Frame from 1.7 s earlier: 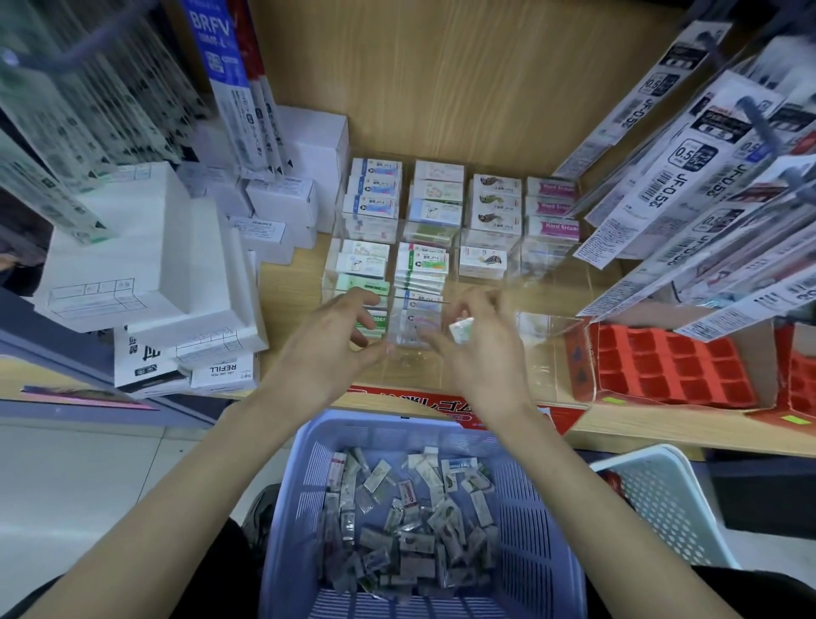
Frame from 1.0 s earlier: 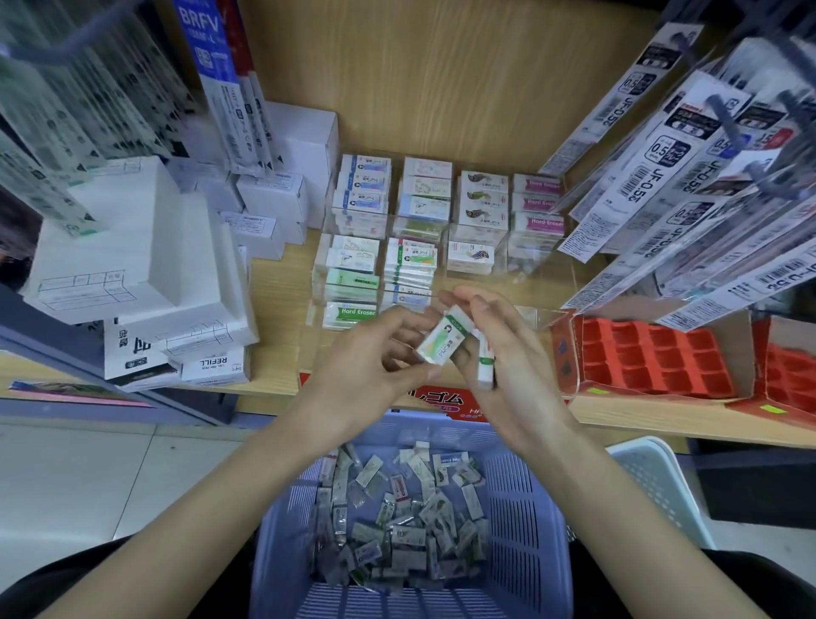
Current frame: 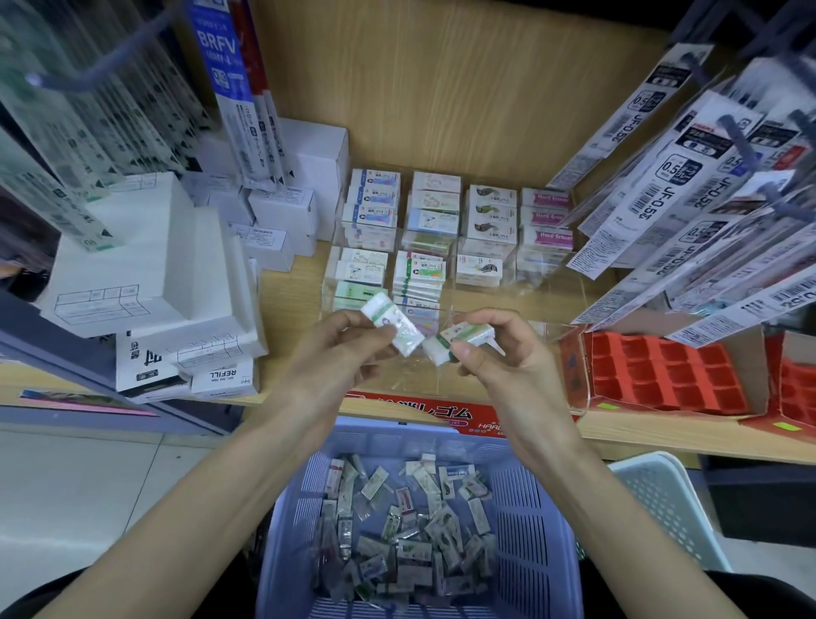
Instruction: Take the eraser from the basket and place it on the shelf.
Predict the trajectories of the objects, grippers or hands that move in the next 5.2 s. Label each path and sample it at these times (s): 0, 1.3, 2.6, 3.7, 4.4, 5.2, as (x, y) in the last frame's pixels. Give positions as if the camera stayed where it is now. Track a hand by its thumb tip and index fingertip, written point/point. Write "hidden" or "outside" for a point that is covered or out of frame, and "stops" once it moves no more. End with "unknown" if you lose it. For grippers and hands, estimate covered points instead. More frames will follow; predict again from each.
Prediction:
green-and-white eraser: (393, 323) (430, 287) (423, 256) stops
green-and-white eraser: (459, 341) (421, 290) hidden hidden (425, 291) (425, 291)
blue eraser in clear wrap: hidden hidden hidden (402, 560) (472, 486) (458, 409)
green-and-white eraser: hidden hidden hidden hidden (418, 519) (414, 412)
white illustrated eraser with pink sides: hidden hidden hidden hidden (466, 549) (455, 481)
left hand: (397, 330)/(388, 328) (366, 296)/(381, 284) (327, 502)/(328, 468) (312, 488)/(291, 442) (449, 490)/(438, 438) (456, 427)/(445, 391)
right hand: (453, 349)/(461, 322) (416, 296)/(425, 268) (427, 516)/(433, 513) (397, 578)/(393, 538) (438, 529)/(434, 468) (470, 447)/(447, 383)

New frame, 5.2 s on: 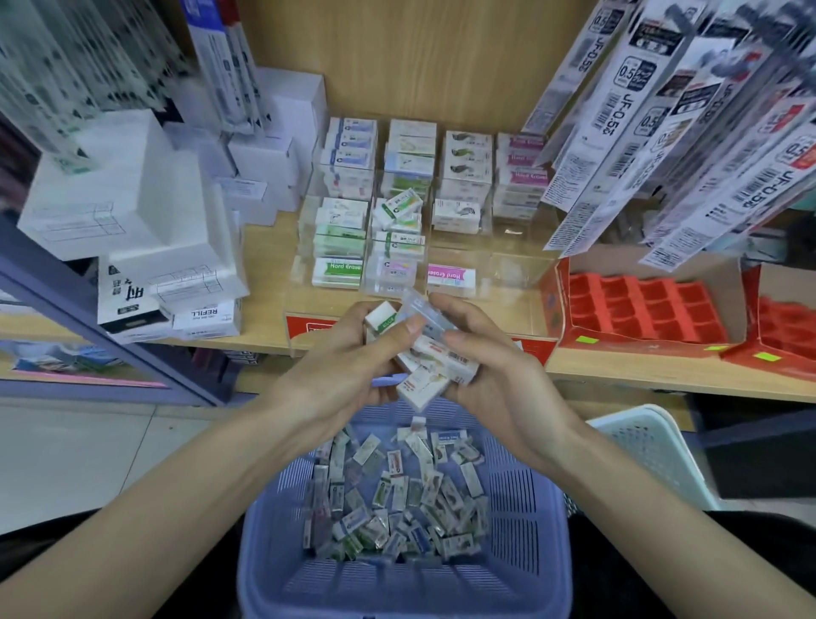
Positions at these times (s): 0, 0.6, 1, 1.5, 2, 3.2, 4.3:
blue eraser in clear wrap: (427, 315) (441, 305) (457, 308) (453, 292) (456, 283) (413, 312) (374, 301)
blue eraser in clear wrap: hidden (406, 319) (417, 328) (433, 333) (418, 307) (399, 317) (372, 304)
green-and-white eraser: (384, 320) (372, 329) (373, 339) (385, 373) (404, 374) (346, 357) (287, 315)
white illustrated eraser with pink sides: (425, 384) (425, 387) (429, 388) (421, 375) (433, 366) (376, 350) (317, 304)
left hand: (421, 323)/(417, 308) (423, 343)/(417, 319) (421, 341)/(421, 334) (433, 347)/(433, 356) (434, 324)/(450, 320) (380, 326)/(389, 325) (318, 278)/(324, 286)
right hand: (436, 343)/(417, 296) (433, 330)/(442, 287) (441, 325)/(448, 291) (447, 310)/(446, 270) (458, 301)/(470, 276) (411, 334)/(417, 298) (380, 259)/(385, 323)

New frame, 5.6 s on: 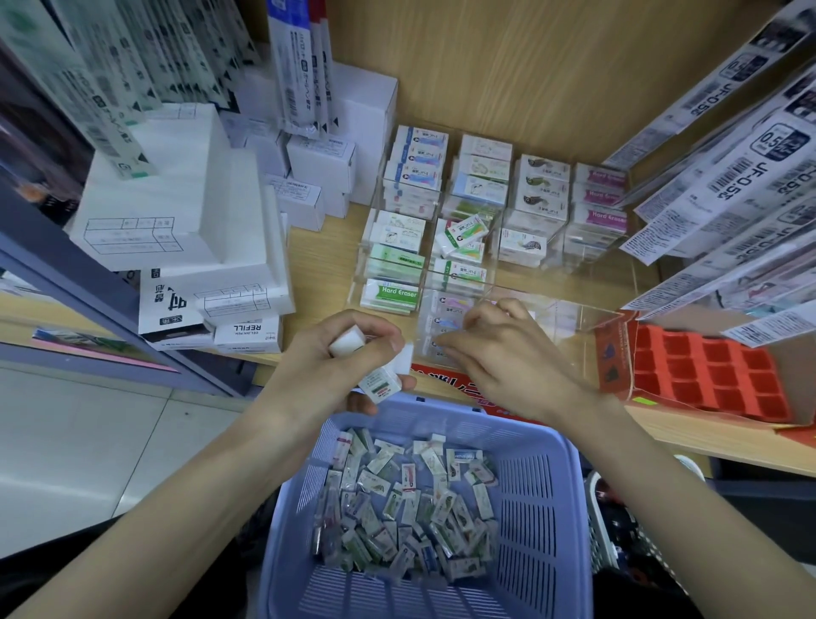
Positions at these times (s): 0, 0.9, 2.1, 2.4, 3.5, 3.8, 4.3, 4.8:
blue eraser in clear wrap: (441, 347) (442, 329) (449, 347) stops
green-and-white eraser: (367, 366) (378, 364) (502, 424) (438, 404) (449, 426) (459, 377) (488, 395) (468, 375)
white illustrated eraser with pink sides: (400, 359) (411, 357) (522, 399) (540, 379) (502, 454) (549, 382) (549, 382) (541, 376)
left hand: (405, 340)/(402, 341) (414, 338)/(413, 340) (527, 420)/(526, 337) (462, 390)/(464, 352) (505, 404)/(501, 371) (437, 373)/(478, 343) (489, 392)/(480, 371) (497, 407)/(482, 347)
right hand: (452, 346)/(448, 351) (430, 340)/(419, 346) (528, 392)/(529, 381) (558, 406)/(571, 387) (513, 471)/(500, 391) (540, 408)/(552, 363) (549, 403)/(547, 366) (533, 396)/(543, 355)

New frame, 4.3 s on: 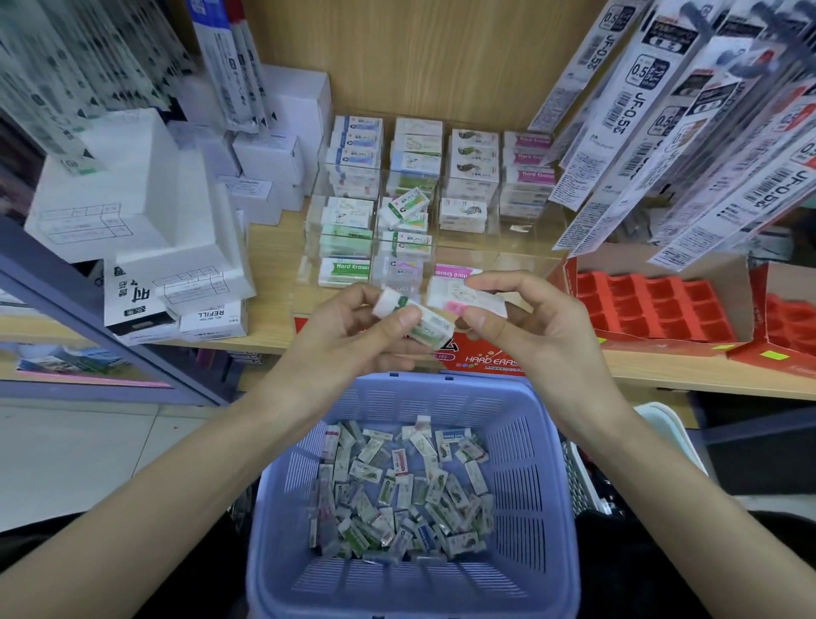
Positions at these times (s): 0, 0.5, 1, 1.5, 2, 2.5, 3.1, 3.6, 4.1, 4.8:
green-and-white eraser: (409, 203) (409, 203) (409, 203) (409, 203) (408, 207) (406, 234) stops
green-and-white eraser: (414, 319) (393, 302) (403, 286) (406, 217) (462, 191) (412, 204) (408, 217) stops
white illustrated eraser with pink sides: (467, 300) (462, 298) (475, 293) (460, 229) (509, 206) (456, 207) (441, 210) (480, 229) (463, 257) (444, 269)
left hand: (415, 316)/(415, 309) (426, 331)/(412, 284) (414, 311)/(411, 273) (413, 236)/(416, 196) (413, 207)/(403, 184) (397, 242)/(392, 222) (400, 245)/(393, 194) (425, 243)/(399, 195) (442, 265)/(447, 236) (422, 277)/(424, 251)
right hand: (467, 317)/(466, 288) (458, 317)/(460, 277) (449, 312)/(444, 275) (425, 239)/(424, 206) (474, 204)/(480, 181) (428, 209)/(436, 186) (428, 221)/(417, 204) (468, 235)/(466, 204) (448, 269)/(449, 239) (459, 287)/(461, 246)

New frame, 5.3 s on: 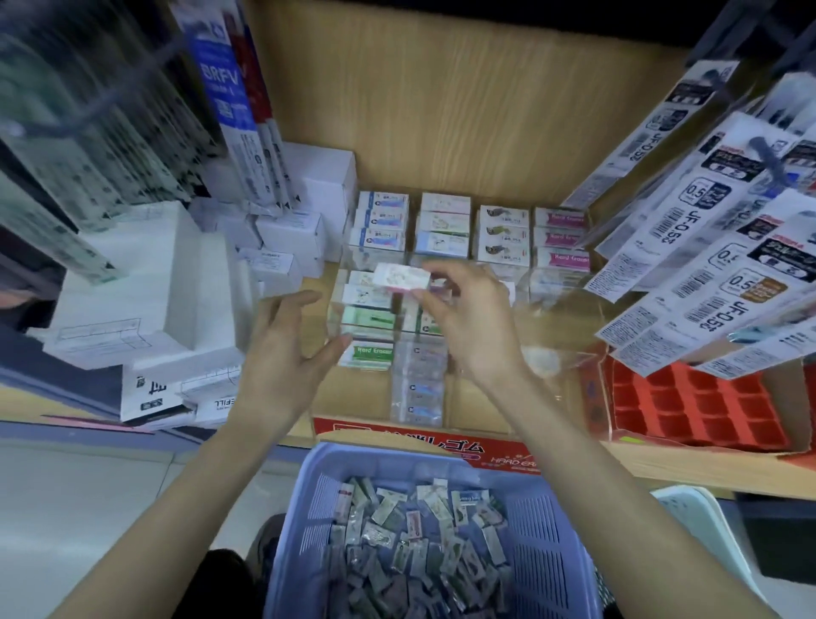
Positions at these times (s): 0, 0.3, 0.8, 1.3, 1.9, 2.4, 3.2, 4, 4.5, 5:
white illustrated eraser with pink sides: (402, 277) (368, 279) (372, 291) stops
pale green illustrated eraser: hidden hidden hidden hidden hidden (366, 581) (357, 582) (392, 615) (444, 543) (440, 422)
pink-and-white eraser: hidden hidden hidden hidden hidden hidden hidden outside (494, 596) (536, 444)
left hand: (345, 335)/(323, 296) (347, 346)/(334, 312) (345, 351)/(324, 311) (320, 553)/(293, 506) (308, 548)/(297, 542) (307, 547)/(294, 536) (309, 549)/(294, 542) (371, 610)/outside (452, 568)/(458, 543) (410, 401)/(422, 392)
right hand: (412, 290)/(418, 262) (374, 277)/(381, 257) (379, 303)/(379, 274) (434, 561)/(426, 549) (337, 618)/(377, 551) outside/(369, 556) (353, 600)/(356, 601) outside (459, 535)/(446, 537) (466, 445)/(463, 401)

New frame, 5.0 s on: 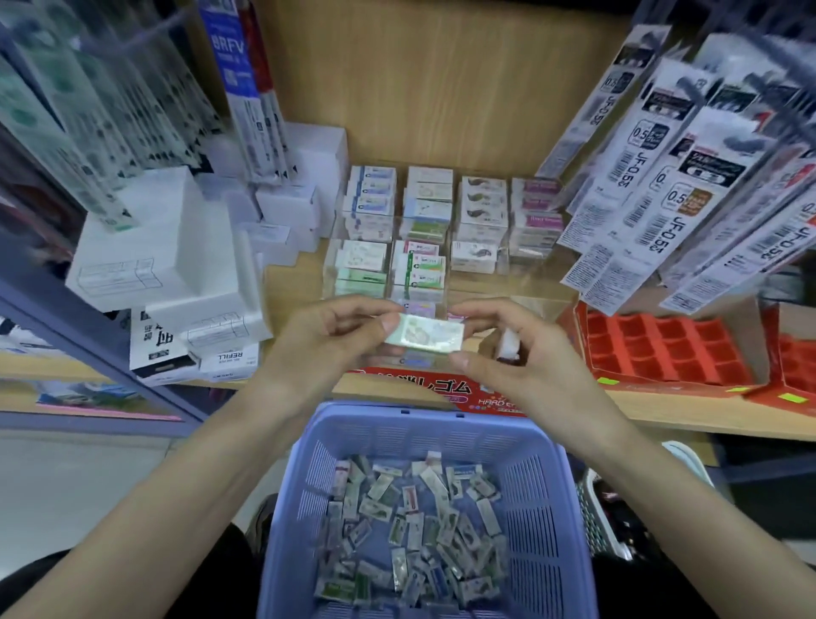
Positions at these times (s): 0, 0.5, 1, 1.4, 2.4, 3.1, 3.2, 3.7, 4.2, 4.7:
pale green illustrated eraser: (425, 333) (383, 269) (356, 274) stops
pink-and-white eraser: (509, 345) (474, 337) (443, 330) (421, 325) (445, 332) (445, 338) (441, 338) (432, 230) (417, 246) (416, 260)
left hand: (397, 321)/(408, 312) (340, 290)/(330, 265) (333, 314)/(329, 287) (371, 329)/(380, 321) (409, 319)/(423, 318) (408, 322)/(425, 324) (408, 321)/(424, 325) (392, 337)/(320, 269) (398, 359)/(322, 273) (326, 466)/(281, 411)
right hand: (448, 353)/(444, 313) (397, 283)/(404, 260) (371, 278)/(371, 251) (399, 320)/(423, 284) (470, 318)/(460, 360) (455, 359)/(455, 320) (455, 363)/(453, 320) (450, 242)/(452, 213) (441, 254)/(438, 258) (449, 464)/(441, 464)

